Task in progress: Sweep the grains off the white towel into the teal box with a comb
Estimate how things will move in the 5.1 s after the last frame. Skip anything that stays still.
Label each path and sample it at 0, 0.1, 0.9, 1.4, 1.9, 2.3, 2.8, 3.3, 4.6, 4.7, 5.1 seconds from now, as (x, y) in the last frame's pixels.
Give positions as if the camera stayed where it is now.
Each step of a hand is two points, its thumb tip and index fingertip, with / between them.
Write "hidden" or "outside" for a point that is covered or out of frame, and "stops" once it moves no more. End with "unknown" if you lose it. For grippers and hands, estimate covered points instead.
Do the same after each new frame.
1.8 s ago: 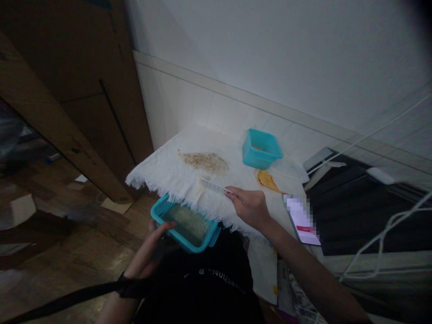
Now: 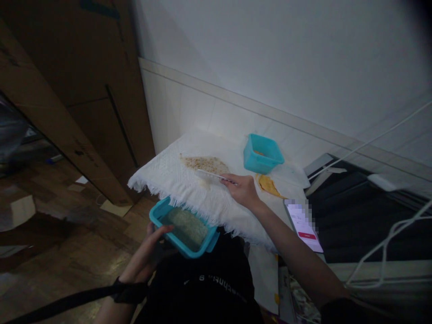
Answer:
white plastic comb: (212, 177) (211, 180) (227, 200) (223, 221) (210, 223) (202, 196) (197, 205) (196, 212) (228, 169) (236, 171) (240, 186)
right hand: (222, 180)/(217, 178) (223, 183)/(217, 181) (241, 202)/(233, 201) (245, 223)/(232, 221) (238, 231)/(221, 228) (218, 198)/(207, 196) (215, 209)/(201, 205) (223, 221)/(209, 217) (238, 172)/(233, 169) (245, 174)/(240, 171) (249, 193)/(244, 189)

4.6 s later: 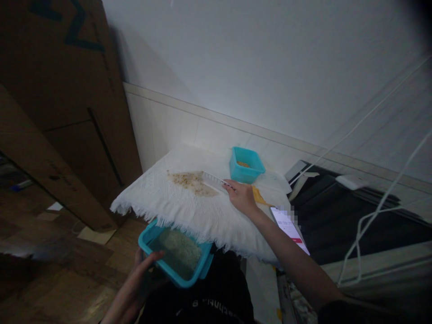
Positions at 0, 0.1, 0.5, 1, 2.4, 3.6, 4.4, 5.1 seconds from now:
white plastic comb: (216, 183) (223, 185) (228, 200) (227, 203) (210, 178) (202, 168) (209, 172) (213, 174)
right hand: (225, 186)/(221, 182) (232, 187)/(227, 184) (237, 205)/(232, 202) (239, 207)/(233, 205) (213, 173)/(213, 170) (204, 163)/(205, 162) (213, 166)/(213, 165) (216, 170)/(217, 168)

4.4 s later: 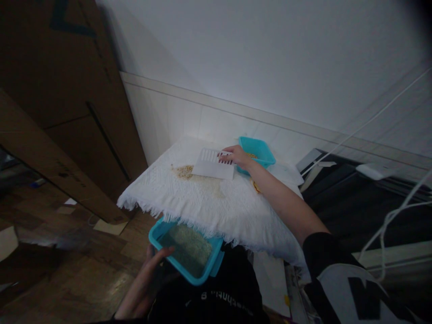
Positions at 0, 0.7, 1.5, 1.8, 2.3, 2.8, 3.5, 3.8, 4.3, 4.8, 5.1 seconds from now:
white plastic comb: (214, 165) (219, 167) (207, 179) (209, 181) (215, 196) (209, 187) (214, 200) (202, 185) (202, 166) (207, 161) (211, 161)
right hand: (218, 158)/(218, 157) (221, 162)/(222, 160) (219, 180)/(211, 180) (221, 181)/(212, 181) (227, 195)/(214, 193) (224, 186)/(215, 186) (226, 195)/(215, 195) (215, 185)/(208, 185) (206, 163)/(208, 164) (211, 158)/(212, 158) (214, 159)/(215, 159)

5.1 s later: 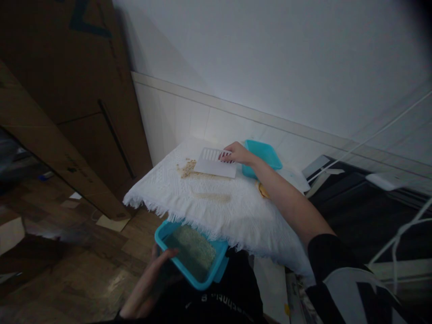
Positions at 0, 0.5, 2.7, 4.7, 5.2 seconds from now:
white plastic comb: (217, 163) (219, 163) (217, 173) (201, 170) (198, 170)
right hand: (220, 161)/(221, 161) (223, 162)/(223, 162) (224, 173)/(224, 171) (210, 170)/(209, 171) (207, 170)/(207, 172)

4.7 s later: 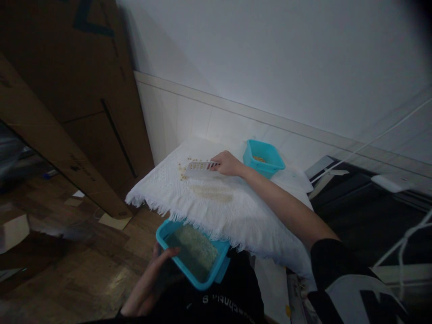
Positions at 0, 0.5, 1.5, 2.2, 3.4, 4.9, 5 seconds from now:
white plastic comb: (203, 169) (200, 169) (207, 161) (208, 163) (204, 168) (201, 168) (196, 167)
right hand: (212, 169)/(211, 171) (209, 169)/(209, 171) (212, 159)/(213, 158) (213, 162)/(214, 162) (213, 169)/(212, 170) (205, 165)/(205, 166) (203, 167)/(203, 168)

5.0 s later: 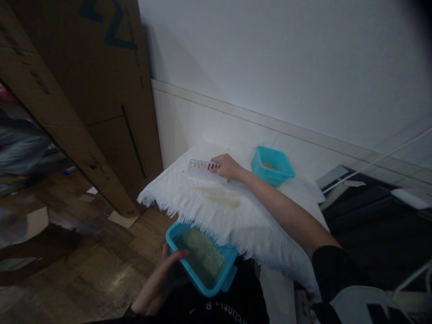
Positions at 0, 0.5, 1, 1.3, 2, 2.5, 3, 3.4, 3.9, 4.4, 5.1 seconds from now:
teal plastic box: (202, 257) (201, 256) (198, 255) (204, 259) (205, 260) (211, 264) (215, 267) (219, 270) (214, 264) stops
white plastic comb: (206, 171) (206, 190) (238, 185) (236, 199) (232, 204) (225, 203) (266, 202) (265, 213) (255, 205) (270, 219) (275, 255)
left hand: (187, 249)/(183, 236) (186, 248)/(181, 236) (186, 246)/(180, 234) (191, 249)/(186, 237) (194, 248)/(184, 238) (199, 252)/(190, 239) unknown
right hand: (212, 171)/(212, 172) (222, 190)/(217, 191) (250, 187)/(246, 188) (251, 201)/(244, 198) (253, 208)/(242, 203) (246, 206)/(236, 202) (272, 205)/(272, 200) (268, 217)/(263, 216) (263, 209)/(256, 205) (277, 224)/(268, 221) (276, 253)/(265, 246)

